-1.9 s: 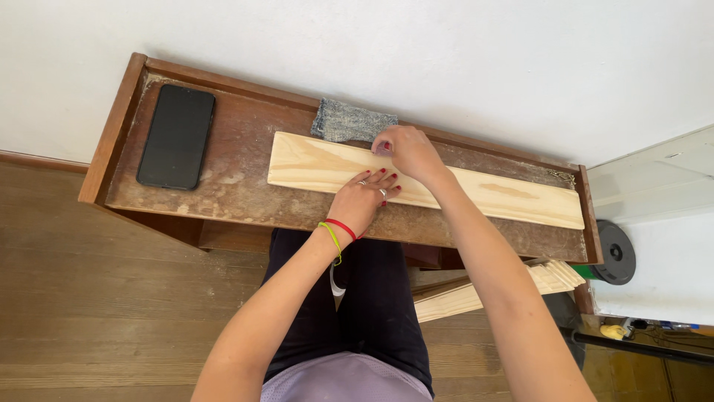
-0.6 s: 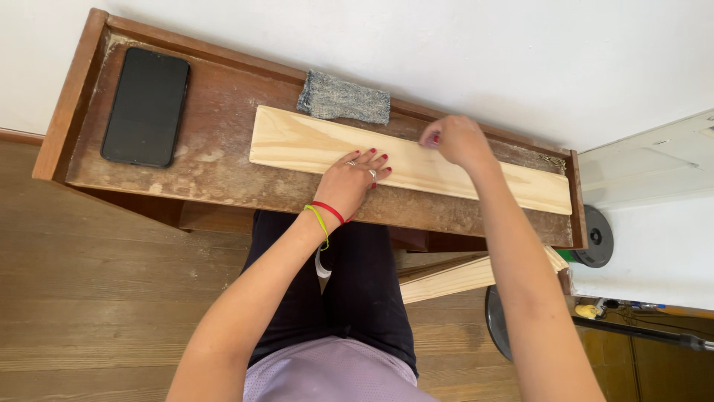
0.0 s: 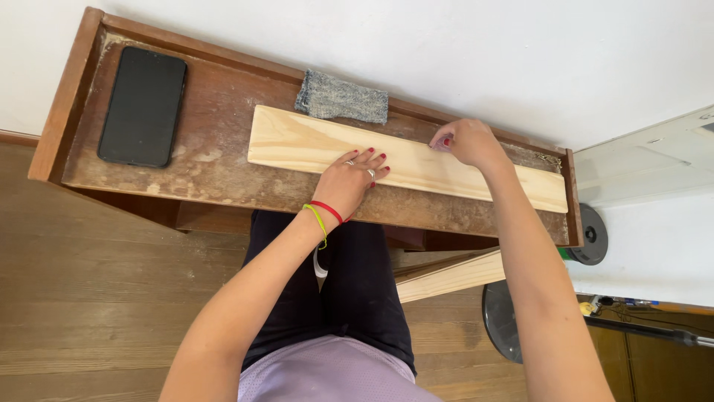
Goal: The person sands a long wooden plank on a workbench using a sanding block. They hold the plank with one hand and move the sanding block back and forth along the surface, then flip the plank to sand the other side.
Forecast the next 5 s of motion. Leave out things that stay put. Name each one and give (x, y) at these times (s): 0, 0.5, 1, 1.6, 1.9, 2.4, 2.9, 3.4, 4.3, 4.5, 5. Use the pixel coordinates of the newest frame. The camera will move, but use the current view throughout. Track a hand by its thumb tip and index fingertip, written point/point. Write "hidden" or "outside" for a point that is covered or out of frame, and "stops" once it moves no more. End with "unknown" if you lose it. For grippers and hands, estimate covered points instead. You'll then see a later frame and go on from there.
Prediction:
small purple sanding block: (442, 144) (442, 153) (440, 165) (423, 177) (432, 184) (448, 183) (452, 158) (455, 144) (471, 150) (483, 153) (471, 148)
left hand: (374, 183)/(387, 173) (375, 184)/(387, 167) (374, 183)/(385, 167) (372, 182)/(383, 167) (373, 182)/(384, 167) (373, 184)/(384, 168) (419, 191)/(430, 178) stops
right hand: (450, 144)/(431, 144) (448, 175)/(431, 156) (444, 188)/(432, 173) (424, 199)/(408, 181) (435, 210)/(419, 190) (454, 203)/(435, 185) (449, 165)/(440, 151) (461, 145)/(446, 143) (483, 152)/(464, 151) (495, 157)/(476, 157) (480, 148)/(463, 148)

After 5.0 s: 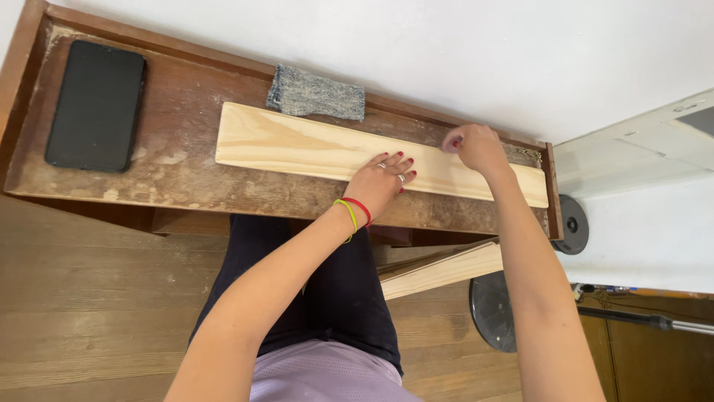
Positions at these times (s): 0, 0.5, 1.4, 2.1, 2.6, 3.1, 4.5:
small purple sanding block: (451, 145) (461, 147) (438, 158) (476, 175) (469, 179) (476, 177) (473, 152)
right hand: (459, 145)/(442, 145) (470, 148)/(453, 148) (443, 180)/(427, 161) (481, 194)/(468, 176) (471, 199)/(460, 182) (481, 195)/(468, 179) (476, 155)/(467, 153)

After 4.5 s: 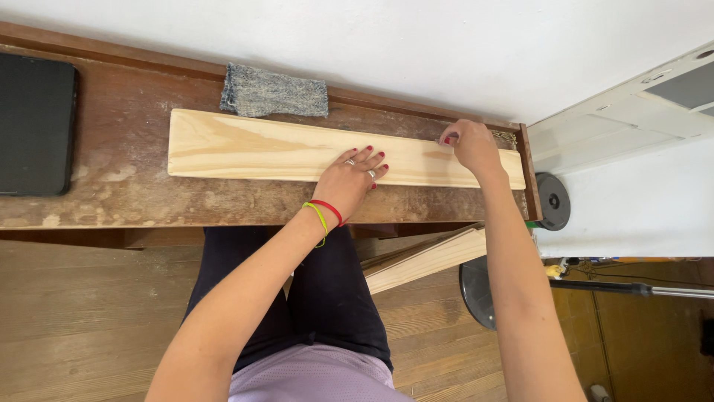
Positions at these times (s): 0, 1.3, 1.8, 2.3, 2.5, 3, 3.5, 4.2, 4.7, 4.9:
small purple sanding block: (447, 140) (453, 151) (439, 159) (429, 175) (452, 179) (474, 165) (481, 154) (486, 152) (481, 142) (469, 139)
right hand: (450, 142)/(442, 141) (450, 166)/(440, 153) (441, 176)/(427, 164) (429, 192)/(418, 181) (455, 194)/(444, 183) (477, 175)/(463, 164) (485, 164)/(475, 156) (478, 156)/(475, 149) (490, 143)/(476, 142) (474, 141)/(461, 142)

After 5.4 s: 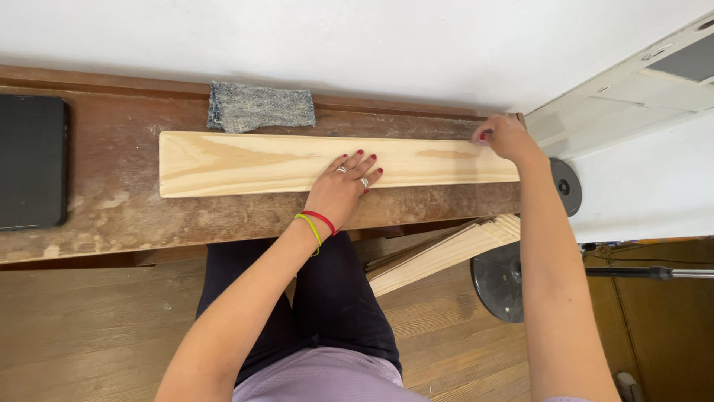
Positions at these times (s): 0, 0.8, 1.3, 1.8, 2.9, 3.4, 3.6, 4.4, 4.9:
long pale wooden plank: (353, 163) (349, 163) (349, 164) (350, 163) (368, 162) (389, 160) (389, 159) (384, 172) (372, 182)
small purple sanding block: (481, 138) (492, 148) (486, 155) (494, 149) (453, 174) (475, 178) (473, 164) (470, 186) (467, 200)
left hand: (367, 191)/(381, 172) (366, 190)/(380, 171) (366, 189)/(380, 172) (366, 188)/(381, 171) (331, 179)/(335, 152) (267, 177)/(248, 127) (268, 176)/(245, 116) (225, 191)/(242, 176) (230, 213)/(251, 194)
right hand: (485, 136)/(471, 138) (495, 164)/(482, 149) (491, 171)/(474, 153) (496, 165)/(481, 147) (466, 168)/(451, 159) (450, 175)/(454, 148) (451, 166)/(457, 141) (456, 173)/(468, 183) (454, 199)/(462, 182)

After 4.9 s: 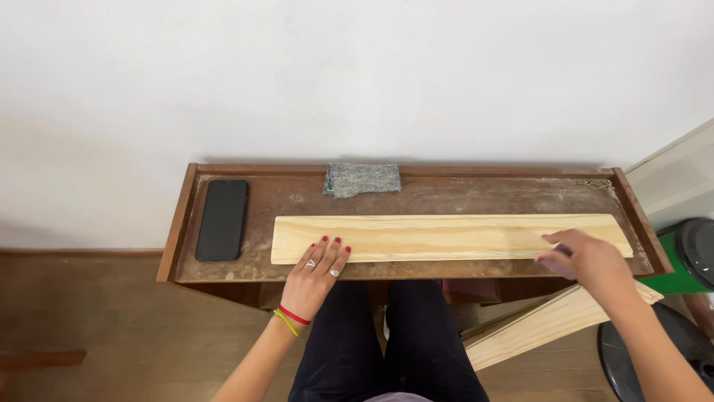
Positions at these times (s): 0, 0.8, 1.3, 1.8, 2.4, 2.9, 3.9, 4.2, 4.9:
long pale wooden plank: (448, 238) (426, 238) (422, 239) (418, 238) (416, 238) (416, 238) (428, 239) stops
small purple sanding block: (557, 259) (377, 222) (360, 243) (368, 247) (388, 235) (371, 224) (330, 223) (347, 224) (329, 213)
left hand: (332, 262)/(348, 247) (354, 277)/(320, 241) (356, 279)/(322, 241) (355, 277)/(321, 241) (356, 279)/(323, 241) (357, 280)/(336, 247) (368, 286)/(365, 260) (367, 286)/(365, 258) (373, 287)/(369, 251)
right hand: (540, 258)/(549, 240) (390, 242)/(366, 232) (371, 255)/(360, 257) (375, 261)/(365, 264) (398, 245)/(384, 247) (380, 232)/(368, 235) (337, 233)/(328, 239) (355, 232)/(348, 237) (330, 211)/(321, 218)

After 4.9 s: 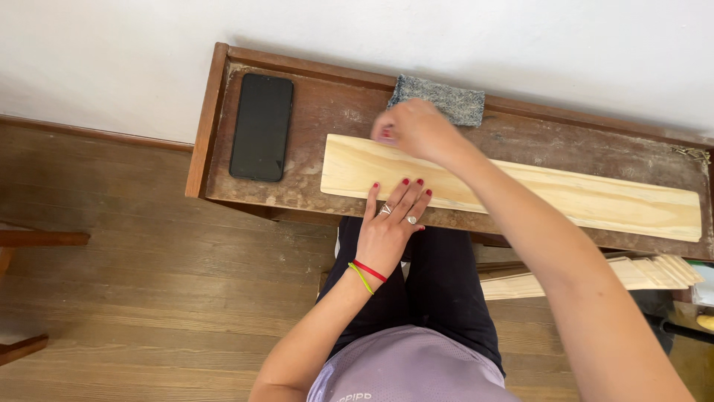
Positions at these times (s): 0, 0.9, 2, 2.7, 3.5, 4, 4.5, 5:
small purple sanding block: (386, 135) (425, 142) (452, 150) (444, 180) (447, 185) (454, 190) (432, 153) (430, 151)
right hand: (388, 134)/(374, 140) (429, 140)/(419, 146) (461, 152)/(443, 150) (453, 196)/(436, 190) (450, 201)/(436, 194) (460, 206)/(444, 204) (444, 153)/(430, 153) (437, 148)/(429, 151)

